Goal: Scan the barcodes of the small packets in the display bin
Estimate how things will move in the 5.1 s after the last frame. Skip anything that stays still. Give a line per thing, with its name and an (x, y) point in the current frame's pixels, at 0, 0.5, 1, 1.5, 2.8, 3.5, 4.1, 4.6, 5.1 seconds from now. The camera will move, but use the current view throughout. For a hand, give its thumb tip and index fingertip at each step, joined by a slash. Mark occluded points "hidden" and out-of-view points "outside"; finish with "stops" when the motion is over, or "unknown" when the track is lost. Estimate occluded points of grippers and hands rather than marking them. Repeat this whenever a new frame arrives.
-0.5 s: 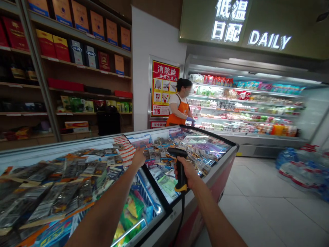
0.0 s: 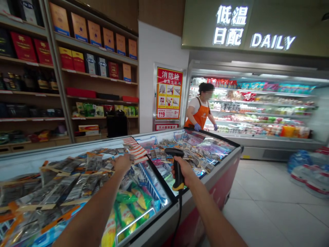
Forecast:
black and yellow barcode scanner: (177, 167) (176, 162) (175, 159) (188, 159) (171, 160) (183, 158) (198, 158) (200, 159) (177, 165)
small clear snack packet: (131, 158) (143, 148) (156, 150) (155, 147) hidden hidden hidden hidden hidden
small clear snack packet: hidden hidden hidden hidden (136, 149) (164, 145) (168, 143) hidden hidden
left hand: (131, 160)/(129, 157) (148, 154)/(142, 143) (154, 155)/(151, 144) (155, 150)/(153, 142) (136, 152)/(133, 142) (163, 149)/(159, 137) (167, 146)/(167, 140) (176, 149)/(175, 141) unknown
right hand: (174, 157)/(173, 162) (174, 151)/(172, 157) (172, 148)/(170, 154) (186, 149)/(184, 153) (169, 151)/(167, 156) (180, 147)/(179, 152) (196, 148)/(194, 153) (198, 150)/(196, 154) (174, 156)/(174, 161)

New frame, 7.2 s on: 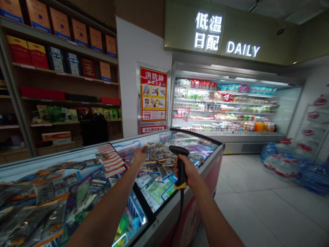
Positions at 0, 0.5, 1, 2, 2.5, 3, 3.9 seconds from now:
black and yellow barcode scanner: (181, 166) (193, 166) (161, 173) (154, 173) (165, 176) (172, 174) (177, 172)
small clear snack packet: (155, 151) (167, 153) hidden hidden hidden hidden hidden
clear snack packet with orange edge: hidden hidden hidden (93, 182) (118, 188) (135, 177) (152, 150)
right hand: (179, 154)/(177, 159) (191, 155)/(189, 160) (157, 161)/(156, 167) (150, 162)/(149, 167) (162, 163)/(161, 171) (170, 162)/(168, 168) (175, 158)/(171, 165)

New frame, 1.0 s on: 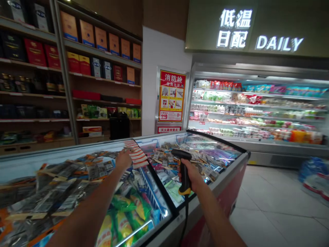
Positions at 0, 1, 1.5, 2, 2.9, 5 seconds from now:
black and yellow barcode scanner: (184, 171) (177, 170) (189, 173) (196, 173) (201, 172) (189, 181)
clear snack packet with orange edge: hidden (124, 170) (144, 179) (157, 171) (173, 148) hidden
left hand: (129, 158)/(131, 150) (128, 173)/(134, 161) (140, 201)/(152, 187) (166, 176)/(159, 166) (173, 155)/(171, 151) (146, 170)/(146, 167)
right hand: (181, 159)/(180, 165) (174, 159)/(173, 164) (186, 161)/(185, 168) (193, 161)/(191, 167) (199, 158)/(195, 164) (186, 167)/(185, 173)

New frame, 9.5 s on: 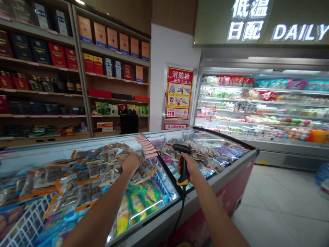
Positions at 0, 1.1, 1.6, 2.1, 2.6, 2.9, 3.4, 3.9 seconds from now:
black and yellow barcode scanner: (183, 163) (196, 165) (205, 162) (213, 163) (206, 164) (205, 165) (191, 169) (190, 167)
small orange-edged snack packet: (139, 158) (173, 142) (179, 142) (184, 142) hidden hidden hidden hidden
small orange-edged snack packet: hidden hidden hidden hidden hidden hidden (158, 167) (170, 146)
left hand: (143, 158)/(135, 157) (172, 147)/(170, 139) unknown
right hand: (181, 153)/(179, 158) (195, 153)/(191, 158) (203, 151)/(201, 156) (211, 152)/(209, 158) (204, 152)/(201, 158) (203, 153)/(201, 159) (188, 157)/(187, 163) (187, 154)/(185, 160)

